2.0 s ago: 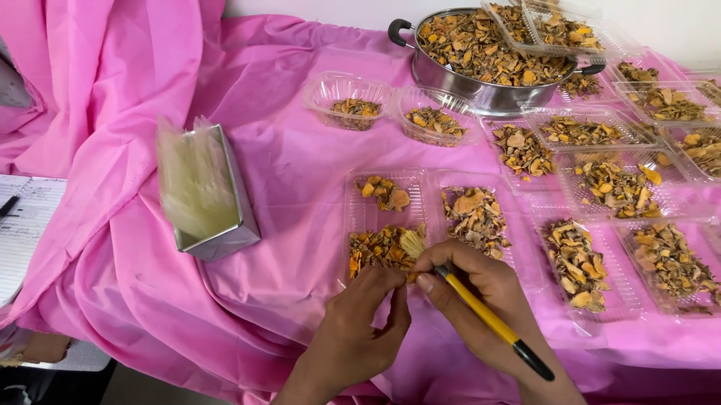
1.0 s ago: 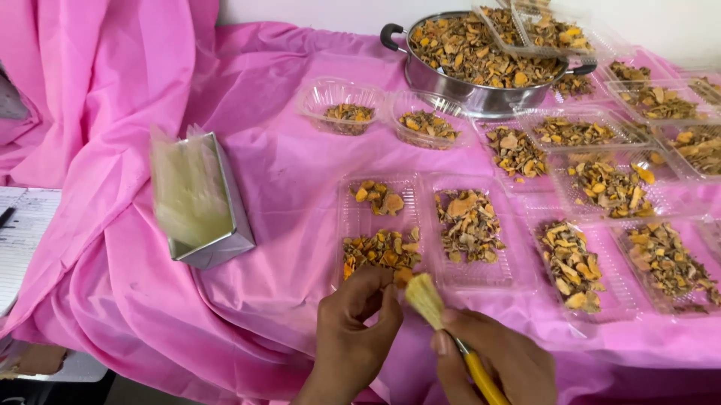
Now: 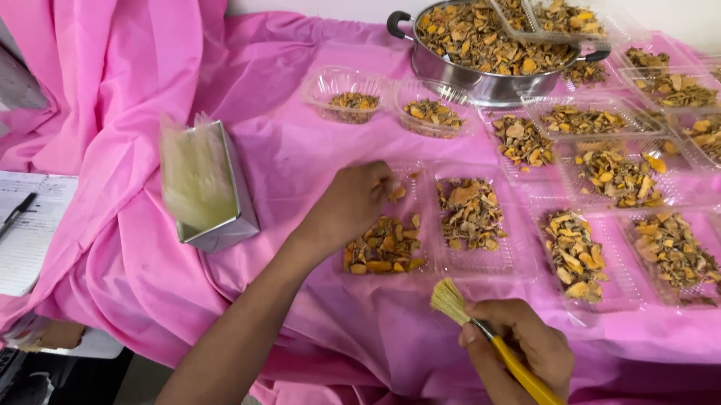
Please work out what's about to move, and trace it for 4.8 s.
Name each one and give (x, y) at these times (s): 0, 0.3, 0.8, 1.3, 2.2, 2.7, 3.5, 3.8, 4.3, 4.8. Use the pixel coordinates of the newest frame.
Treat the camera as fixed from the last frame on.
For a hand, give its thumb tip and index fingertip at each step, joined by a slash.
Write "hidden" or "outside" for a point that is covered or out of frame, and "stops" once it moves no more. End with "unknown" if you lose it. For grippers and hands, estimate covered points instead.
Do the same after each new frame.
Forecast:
yellow-handled paintbrush: (507, 354) (516, 342) (524, 328) (523, 311) (477, 277) (476, 281) (475, 337) (488, 338) (472, 334) (440, 310)
small orange turmeric slice: hidden hidden hidden hidden (404, 255) (405, 261) (394, 251) (392, 253) (388, 259) (389, 282)
left hand: (378, 189)/(382, 203) (373, 223)/(362, 236) (377, 248)/(365, 260) (370, 253)/(395, 253) (398, 266)/(404, 266) (397, 276)/(402, 279) (388, 267)/(387, 271) (384, 269)/(380, 274) (380, 275)/(378, 277) (389, 288)/(378, 308)
right hand: (467, 328)/(469, 319) (475, 317)/(473, 309) (487, 295)/(485, 286) (477, 273)/(475, 264) (416, 255)/(413, 259) (411, 262)/(411, 274) (427, 313)/(421, 301) (433, 314)/(431, 314) (422, 305)/(414, 296) (404, 284)/(396, 272)

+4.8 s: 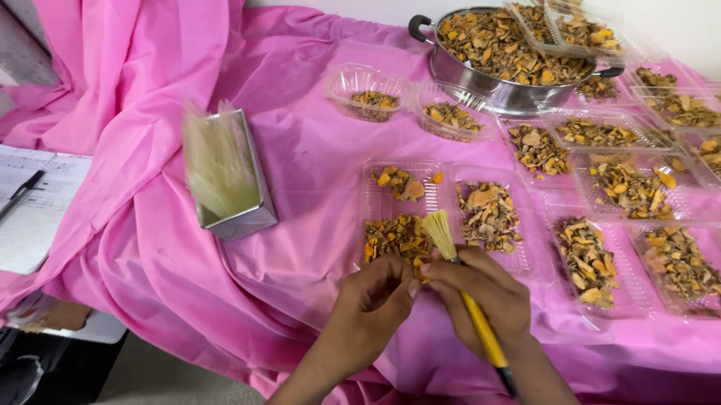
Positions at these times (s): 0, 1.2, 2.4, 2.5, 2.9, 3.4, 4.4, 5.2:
yellow-handled paintbrush: (471, 306) (530, 337) (480, 251) (463, 240) (459, 260) (451, 256) (453, 255) (471, 248)
left hand: (417, 283)/(407, 301) (412, 282)/(411, 296) (376, 232)/(389, 227) (371, 226)/(381, 222) (373, 226)/(382, 223) (373, 231)/(382, 222) (368, 231)/(381, 229) (364, 238)/(371, 228)
right hand: (433, 280)/(427, 267) (482, 316)/(485, 292) (477, 268)/(437, 220) (467, 256)/(428, 216) (442, 245)/(423, 228) (433, 242)/(420, 226) (419, 246)/(409, 232) (421, 233)/(426, 231)

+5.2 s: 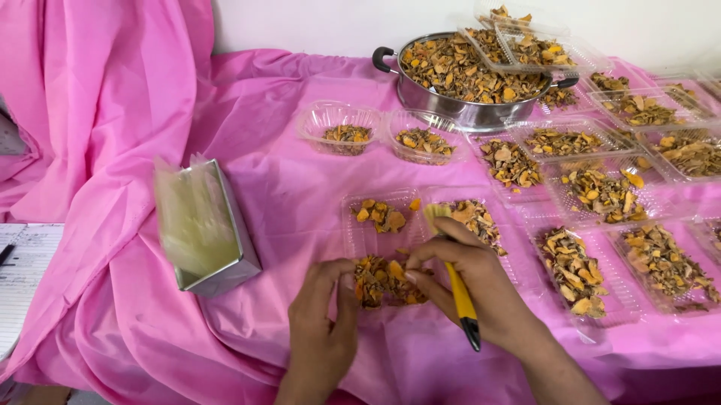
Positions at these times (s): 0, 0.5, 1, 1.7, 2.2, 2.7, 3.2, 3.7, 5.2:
yellow-handled paintbrush: (456, 281) (462, 283) (441, 290) (459, 327) (473, 332) (453, 304) (462, 299) (492, 344) (475, 306)
dried turmeric slice: (397, 270) (401, 264) (392, 268) (383, 266) (384, 262) (395, 273) (408, 275) (396, 262) (418, 268)
left hand: (349, 283)/(355, 271) (402, 275)/(410, 275) (384, 282)/(380, 291) (388, 271)/(386, 283) (381, 270)/(381, 281) (390, 279)/(384, 300) (402, 288)/(409, 285) (396, 268)/(396, 286) (418, 279)/(420, 283)
right hand: (405, 271)/(410, 269) (413, 269)/(412, 264) (423, 278)/(395, 255) (419, 300)/(417, 283) (432, 299)/(422, 285) (414, 289)/(410, 278) (415, 283)/(412, 272) (441, 310)/(437, 303) (422, 294)/(421, 279)

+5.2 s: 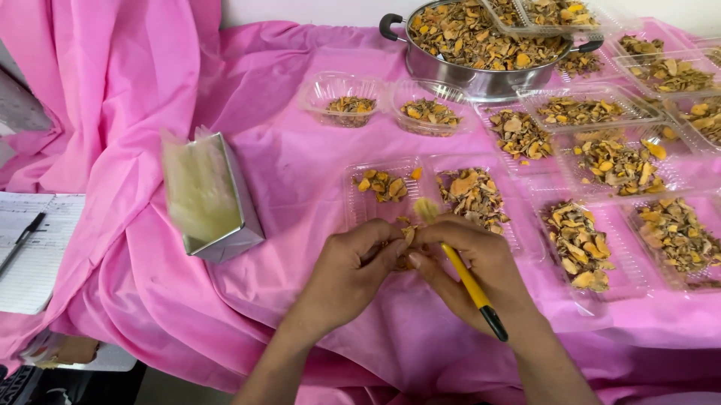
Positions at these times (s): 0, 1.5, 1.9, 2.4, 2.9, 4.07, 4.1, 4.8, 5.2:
yellow-handled paintbrush: (462, 272) (489, 314) (461, 312) (442, 281) (464, 278) (464, 314) (456, 316) (528, 313) (520, 303)
dried turmeric slice: (408, 235) (391, 240) (388, 236) (396, 241) (402, 257) (379, 240) (378, 239) hidden hidden
left hand: (407, 246)/(410, 250) (392, 249)/(382, 266) (390, 244)/(395, 247) (400, 252)/(396, 271) (398, 270)/(402, 276) (378, 254)/(372, 263) (379, 254)/(374, 261) (368, 203)/(370, 224) (379, 242)/(365, 254)
right hand: (410, 259)/(410, 245) (446, 288)/(442, 269) (428, 288)/(421, 262) (415, 255)/(407, 241) (414, 262)/(414, 243) (420, 290)/(419, 271) (415, 289)/(416, 266) (485, 278)/(488, 269) (484, 270)/(473, 264)

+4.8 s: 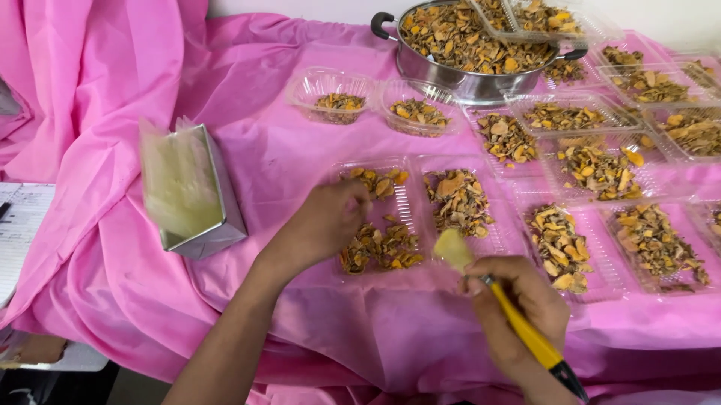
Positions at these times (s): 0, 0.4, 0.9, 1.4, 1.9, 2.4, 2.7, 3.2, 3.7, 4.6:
yellow-handled paintbrush: (514, 315) (506, 305) (512, 301) (444, 263) (440, 269) (459, 299) (455, 283) (435, 270) (420, 276) (488, 313)
dried turmeric slice: hidden hidden hidden (392, 235) (387, 242) (376, 229) (376, 235) (387, 243) (385, 243) (354, 196)
left hand: (356, 202)/(358, 223) (366, 242)/(353, 253) (367, 240)/(353, 253) (386, 239)/(396, 242) (380, 251)/(381, 264) (366, 237)/(366, 250) (370, 238)/(371, 251) (383, 253)/(392, 256) (380, 261)/(378, 269) (348, 216)/(338, 224)
right hand: (472, 280)/(475, 270) (472, 272)/(461, 266) (475, 269)/(468, 261) (398, 247)/(397, 234) (394, 250)/(388, 247) (425, 268)/(434, 252) (428, 256)/(409, 243) (402, 251)/(391, 244) (396, 252)/(388, 238) (453, 288)/(452, 271)

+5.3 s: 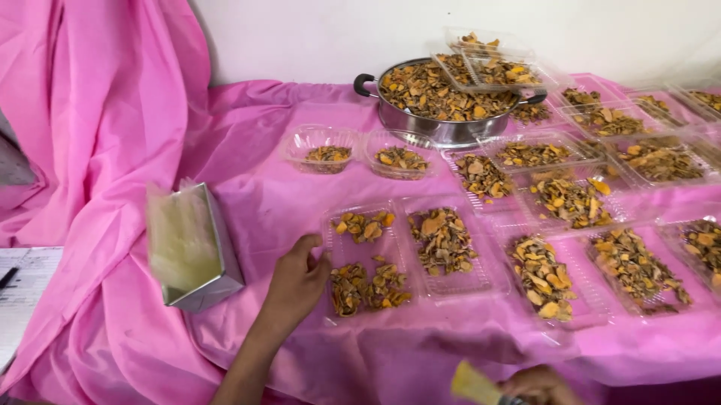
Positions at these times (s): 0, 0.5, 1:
yellow-handled paintbrush: (496, 394) (541, 399) (580, 404)
left hand: (328, 258)/(331, 246) (329, 260)/(334, 239) (342, 270)/(349, 253)
right hand: outside/(509, 386) (524, 401)/(506, 392) (595, 371)/(554, 367)

